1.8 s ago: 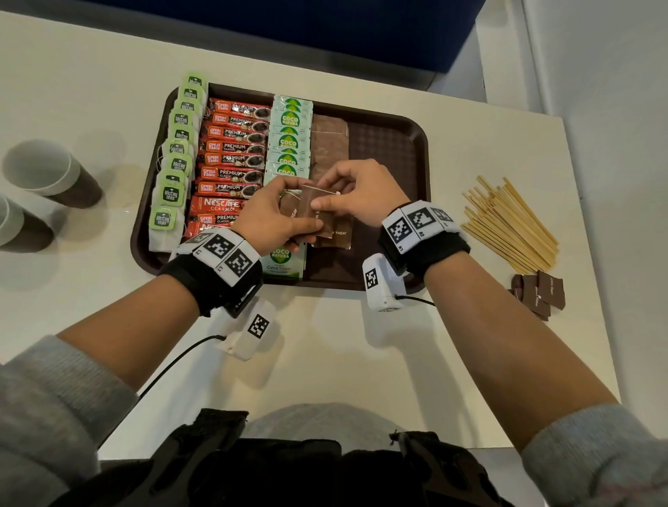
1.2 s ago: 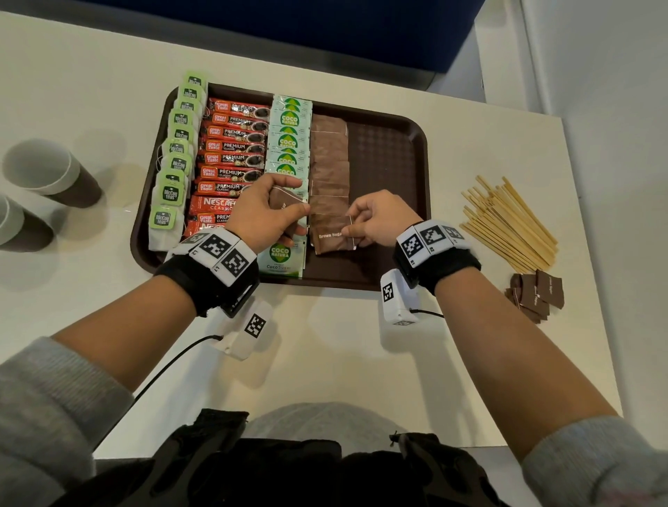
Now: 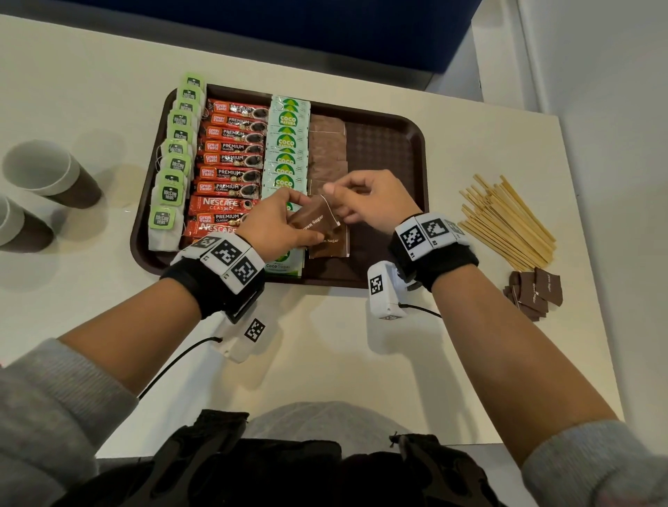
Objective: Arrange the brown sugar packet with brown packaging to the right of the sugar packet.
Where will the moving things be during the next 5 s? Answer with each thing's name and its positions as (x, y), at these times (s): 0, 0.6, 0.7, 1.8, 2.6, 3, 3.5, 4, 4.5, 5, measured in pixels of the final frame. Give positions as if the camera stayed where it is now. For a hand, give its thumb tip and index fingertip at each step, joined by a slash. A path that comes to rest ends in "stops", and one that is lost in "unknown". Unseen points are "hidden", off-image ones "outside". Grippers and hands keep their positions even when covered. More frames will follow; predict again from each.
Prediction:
brown sugar packet: (316, 217) (330, 254) (328, 253) hidden (332, 253) stops
stack of brown sugar packets: (533, 292) (533, 292) (533, 292) (533, 292) (534, 295) (527, 310) (492, 289) (387, 238) (305, 222) (303, 236)
brown sugar packet: hidden hidden hidden hidden hidden hidden hidden hidden (362, 206) (333, 235)
left hand: (326, 241)/(311, 207) (312, 245)/(313, 228) (313, 249)/(314, 233) (356, 263)/(359, 245) (523, 309)/(497, 279) (512, 322)/(491, 281) (479, 293)/(460, 267) (383, 218)/(375, 213) (311, 210)/(301, 201) (318, 233)/(306, 212)
right hand: (324, 192)/(327, 195) (339, 246)/(341, 240) (338, 246)/(342, 240) (374, 235)/(383, 224) (529, 288)/(549, 278) (511, 315)/(522, 304) (479, 293)/(477, 285) (384, 236)/(393, 221) (361, 199)/(355, 190) (339, 228)/(342, 225)

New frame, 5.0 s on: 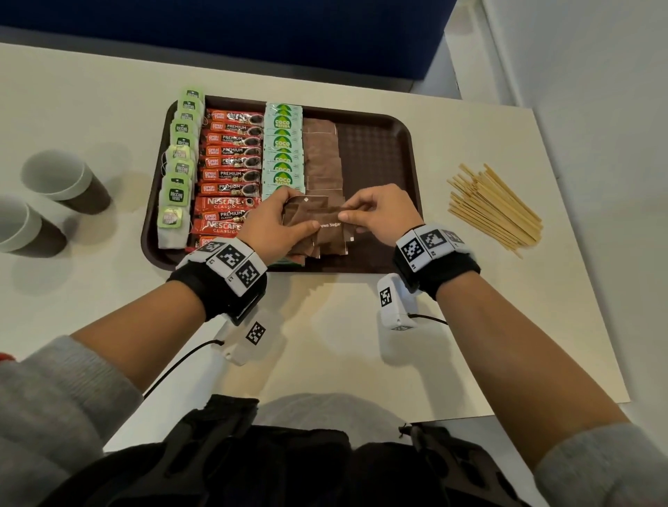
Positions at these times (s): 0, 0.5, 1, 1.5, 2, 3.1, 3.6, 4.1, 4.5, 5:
stack of brown sugar packets: (305, 222) (288, 209) (293, 211) (290, 189) (300, 145) (295, 106) (280, 96) (277, 98) (283, 102) (288, 106)
brown sugar packet: (332, 223) (328, 251) stops
brown sugar packet: hidden hidden hidden hidden hidden (313, 100) (327, 111) (320, 123) (320, 124) hidden
left hand: (319, 220)/(306, 202) (301, 206)/(283, 190) (313, 213)/(292, 191) (311, 192)/(293, 172) (310, 150)/(297, 139) (312, 129)/(293, 106) (294, 121)/(275, 101) (292, 123)/(273, 106) (297, 125)/(279, 109) (303, 122)/(283, 112)
right hand: (338, 215)/(340, 212) (337, 245)/(342, 241) (331, 231)/(345, 222) (313, 190)/(323, 187) (321, 141)/(309, 133) (322, 107)/(319, 111) (333, 100)/(332, 99) (330, 113)/(326, 106) (333, 116)/(331, 107) (304, 111)/(309, 115)

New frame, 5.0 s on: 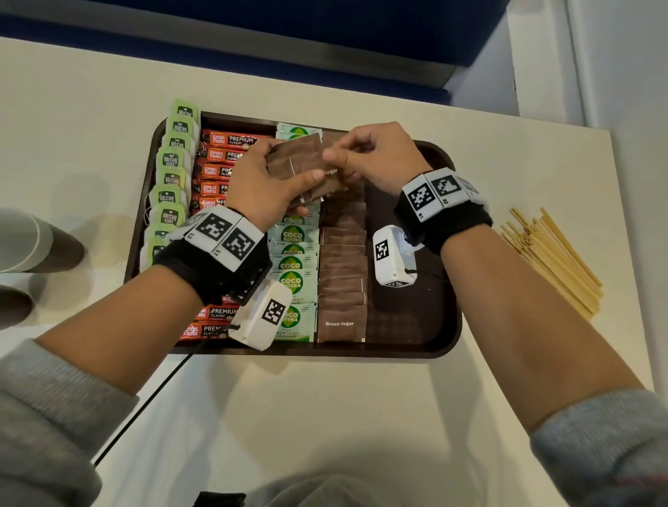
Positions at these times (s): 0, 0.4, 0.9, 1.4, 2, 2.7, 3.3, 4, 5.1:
stack of brown sugar packets: (303, 167) (289, 168) (287, 169) (291, 170) (305, 178) (288, 177) (293, 177) (295, 181) (286, 181)
brown sugar packet: hidden (344, 143) (343, 156) (343, 157) hidden hidden (341, 147) (341, 147) hidden
brown sugar packet: hidden hidden hidden hidden hidden (346, 149) (344, 171) (342, 174) hidden
left hand: (323, 170)/(297, 148) (306, 173)/(287, 151) (304, 172)/(286, 151) (303, 179)/(295, 155) (323, 185)/(301, 157) (296, 175)/(287, 159) (301, 177)/(292, 161) (306, 189)/(297, 167) (290, 176)/(283, 168)
right hand: (325, 153)/(330, 154) (358, 135)/(362, 132) (354, 148)/(358, 143) (355, 157)/(363, 142) (328, 153)/(336, 156) (360, 136)/(357, 131) (355, 160)/(352, 151) (357, 161)/(360, 154) (359, 160)/(359, 155)

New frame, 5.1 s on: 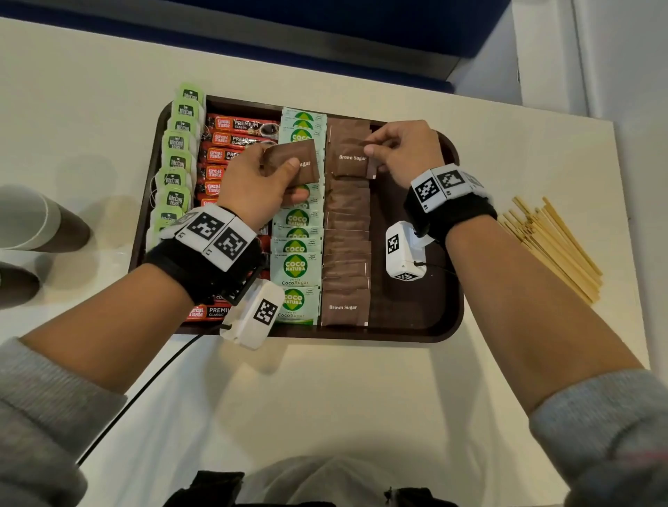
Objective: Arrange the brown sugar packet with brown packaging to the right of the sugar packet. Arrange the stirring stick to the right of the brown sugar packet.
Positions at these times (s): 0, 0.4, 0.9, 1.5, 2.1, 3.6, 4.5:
stack of brown sugar packets: (292, 163) (298, 165) (307, 172) (347, 168) (350, 181) (353, 186) (353, 186)
brown sugar packet: (353, 158) (345, 171) (347, 169) hidden hidden hidden hidden
left hand: (295, 159)/(289, 152) (301, 163)/(296, 155) (313, 172)/(308, 161) (321, 169)/(312, 141) (347, 205)/(338, 175) (548, 289)/(519, 282) (547, 272)/(534, 263)
right hand: (364, 146)/(364, 141) (356, 160)/(358, 155) (357, 149)/(364, 143) (358, 156)/(355, 149) (363, 173)/(359, 160) (523, 285)/(565, 233) (543, 262)/(552, 268)

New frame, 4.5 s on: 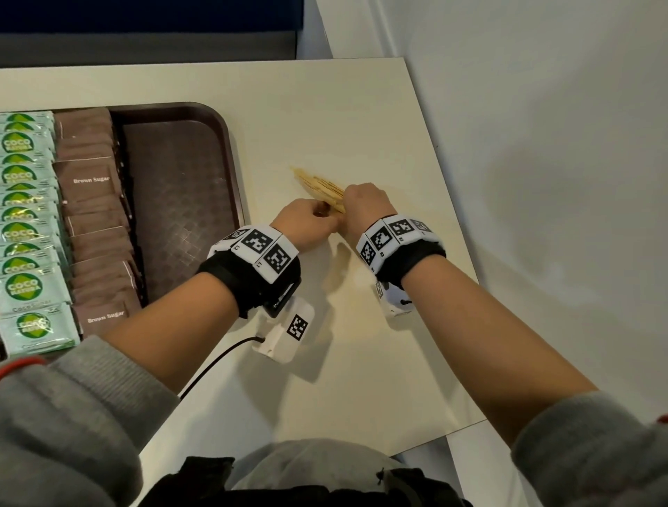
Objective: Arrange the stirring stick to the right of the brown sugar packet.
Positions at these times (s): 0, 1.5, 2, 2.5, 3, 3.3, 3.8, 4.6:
bunch of wooden stirring sticks: (332, 195) (269, 200) (210, 207) (132, 217) (61, 221) (69, 219) (123, 211) (164, 246)
left hand: (338, 219)/(337, 213) (266, 166)/(224, 125) (170, 154)/(133, 144) (80, 160)/(84, 136) (22, 162)/(58, 171) (32, 148)/(59, 161) (113, 128)/(101, 119) (172, 199)/(146, 175)
right hand: (342, 209)/(350, 213) (265, 224)/(271, 155) (254, 243)/(260, 221) (198, 249)/(196, 229) (91, 213)/(125, 228) (111, 215)/(142, 235) (142, 224)/(144, 211) (162, 259)/(197, 226)

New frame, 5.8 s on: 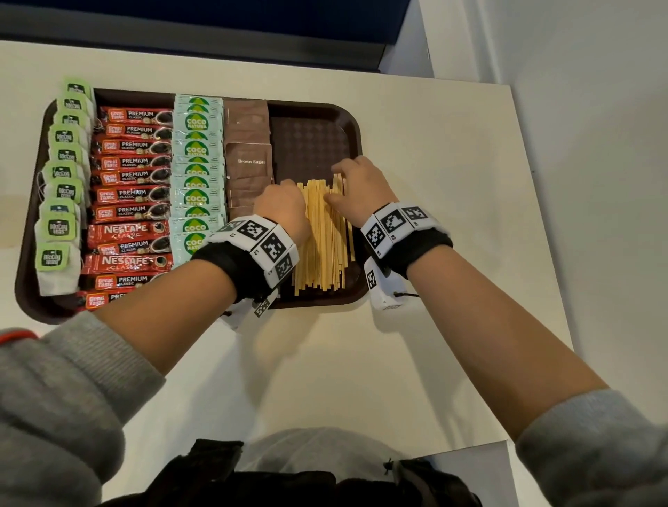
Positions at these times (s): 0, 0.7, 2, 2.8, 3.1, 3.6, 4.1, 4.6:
left hand: (300, 216)/(288, 197) (299, 214)/(290, 199) (296, 222)/(291, 219) (293, 217)/(284, 211) (254, 267)/(251, 251) (193, 311)/(219, 299) (195, 310)/(220, 299) (200, 310)/(220, 297)
right hand: (328, 190)/(334, 163) (316, 186)/(313, 173) (340, 194)/(322, 183) (325, 197)/(307, 179) (261, 281)/(267, 259) (264, 305)/(249, 298) stops

